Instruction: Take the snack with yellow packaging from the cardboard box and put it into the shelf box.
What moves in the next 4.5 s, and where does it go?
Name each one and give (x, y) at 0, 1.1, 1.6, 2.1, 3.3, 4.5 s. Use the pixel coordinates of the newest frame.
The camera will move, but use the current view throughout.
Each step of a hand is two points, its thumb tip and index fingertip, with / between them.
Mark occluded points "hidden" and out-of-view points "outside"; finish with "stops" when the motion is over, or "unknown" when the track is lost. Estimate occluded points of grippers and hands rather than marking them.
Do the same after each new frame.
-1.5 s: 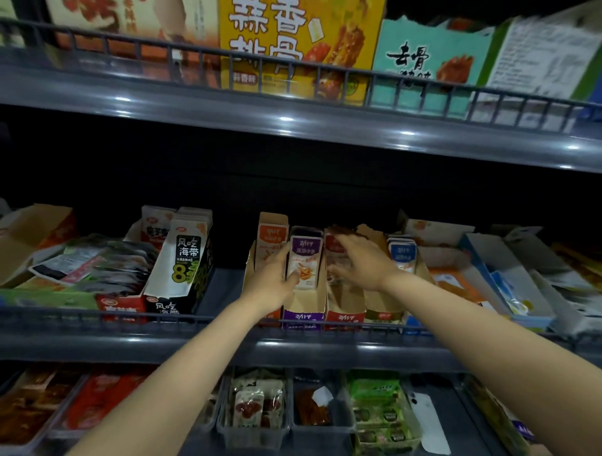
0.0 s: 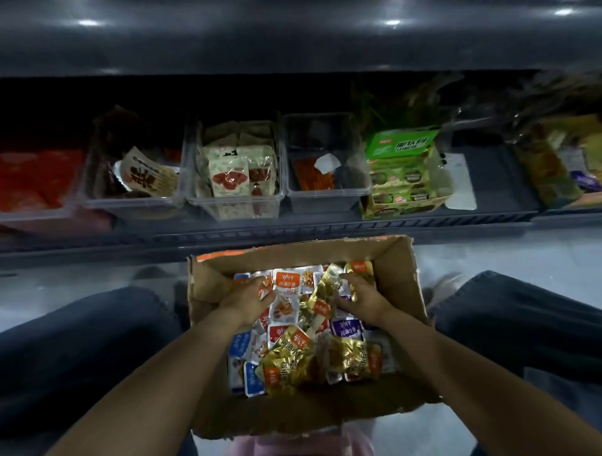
bunch of gold snack packets: (288, 355) (304, 347) (324, 302) (380, 207) hidden outside
left hand: (277, 289)/(268, 278) (287, 335)/(286, 335) (326, 311)/(310, 291) (389, 147)/(375, 158) unknown
right hand: (330, 297)/(338, 274) (309, 336)/(310, 337) (332, 284)/(330, 285) (375, 200)/(362, 201) unknown

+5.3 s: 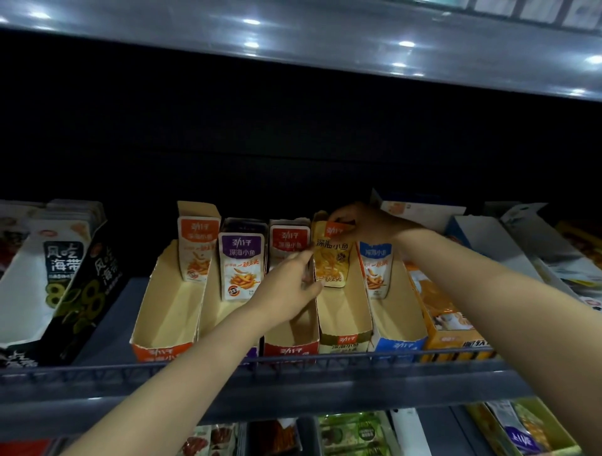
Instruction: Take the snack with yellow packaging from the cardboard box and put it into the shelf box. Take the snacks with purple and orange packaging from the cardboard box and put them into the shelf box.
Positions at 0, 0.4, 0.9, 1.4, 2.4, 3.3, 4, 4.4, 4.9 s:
bunch of gold snack packets: (332, 254) (332, 254) (329, 249) (333, 241) stops
left hand: (326, 277)/(320, 238) (326, 276)/(320, 237) (326, 277)/(319, 242) (329, 274)/(319, 243) outside outside outside outside outside
right hand: (329, 240)/(323, 229) (335, 242)/(322, 224) (325, 225)/(320, 212) (339, 236)/(336, 210) outside outside outside outside outside

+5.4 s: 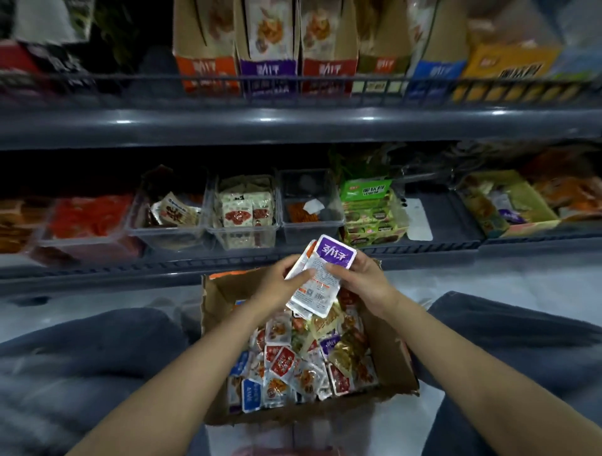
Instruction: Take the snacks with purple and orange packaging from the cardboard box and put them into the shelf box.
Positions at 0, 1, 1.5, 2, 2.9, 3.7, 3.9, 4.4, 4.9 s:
purple and white snack packet: (323, 275) (302, 169) (291, 82) (279, 17) outside (275, 12) (275, 17) stops
orange and white snack packet: (302, 275) (279, 158) (249, 91) (239, 6) outside outside outside outside outside
left hand: (316, 270)/(314, 259) (303, 159)/(294, 128) (277, 72)/(276, 58) (262, 35)/(254, 6) outside outside outside outside outside
right hand: (324, 268)/(327, 253) (313, 138)/(305, 129) (313, 38)/(313, 28) outside outside outside outside outside outside

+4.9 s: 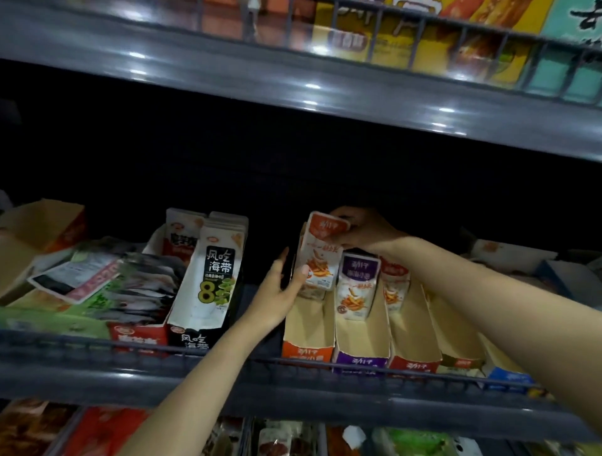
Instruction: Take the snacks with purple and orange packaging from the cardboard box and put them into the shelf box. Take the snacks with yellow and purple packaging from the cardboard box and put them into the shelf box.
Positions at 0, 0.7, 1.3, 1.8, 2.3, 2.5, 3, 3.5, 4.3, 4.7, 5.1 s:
orange and white snack packet: (322, 250) (312, 270) stops
left hand: (309, 265)/(292, 243) (308, 274)/(302, 252) (316, 275)/(304, 250) (383, 449)/(365, 373) outside outside outside outside outside outside outside
right hand: (323, 239)/(322, 220) (311, 251)/(307, 242) (333, 261)/(327, 237) outside/(402, 383) outside outside outside outside outside outside outside

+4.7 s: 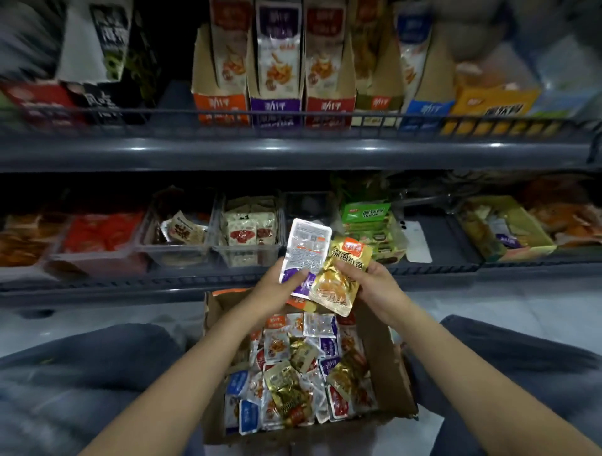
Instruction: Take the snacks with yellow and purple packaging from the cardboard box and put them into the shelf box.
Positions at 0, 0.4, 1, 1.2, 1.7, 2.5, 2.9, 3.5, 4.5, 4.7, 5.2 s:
gold snack packet: (340, 275) (361, 241) (353, 220) (338, 207) (351, 185) (323, 204) (343, 166) (382, 51) outside outside outside
gold snack packet: (303, 299) (296, 230) (296, 191) (312, 186) (305, 171) (291, 187) (322, 159) (352, 43) outside outside outside
purple and white snack packet: (305, 258) (306, 259) (294, 246) (300, 239) (277, 226) (277, 220) (311, 203) (321, 124) (343, 36) (333, 41) (334, 71)
left hand: (309, 268)/(306, 258) (306, 268)/(300, 243) (282, 211)/(287, 206) (289, 195)/(290, 196) (253, 186)/(265, 186) (300, 180)/(305, 185) (342, 195)/(342, 169) (360, 97)/(348, 74) outside outside/(359, 4) (351, 21)/(346, 39)
right hand: (334, 264)/(332, 259) (353, 229)/(349, 227) (343, 200)/(342, 201) (333, 185)/(329, 188) (348, 165)/(344, 172) (314, 183)/(319, 174) (332, 141)/(356, 113) (372, 33)/(387, 13) outside outside outside

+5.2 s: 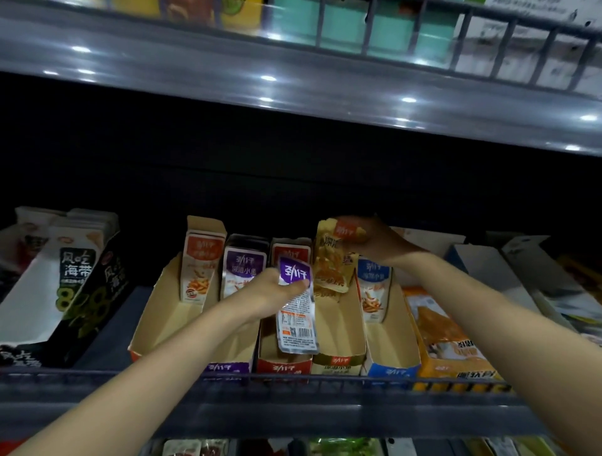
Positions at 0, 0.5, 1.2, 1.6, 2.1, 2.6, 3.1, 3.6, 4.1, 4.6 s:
gold snack packet: (336, 255) (328, 274) (323, 283) stops
gold snack packet: (333, 255) (326, 272) (327, 277) hidden hidden hidden hidden hidden hidden hidden
purple and white snack packet: (296, 306) (294, 307) (288, 304) (264, 285) (224, 279) (244, 262) (239, 286) stops
left hand: (309, 278)/(307, 286) (306, 281)/(308, 288) (306, 294)/(305, 282) (286, 285)/(252, 250) (216, 277)/(227, 287) (218, 301)/(210, 266) (219, 314)/(216, 269) (221, 309)/(213, 263) (188, 350)/(178, 290) outside
right hand: (335, 241)/(331, 214) (325, 256)/(324, 231) (320, 257)/(321, 221) (275, 250)/(282, 238) (233, 257)/(245, 227) (247, 250)/(251, 222) (240, 278)/(240, 248) (239, 285)/(242, 241) (258, 331)/(267, 272) outside

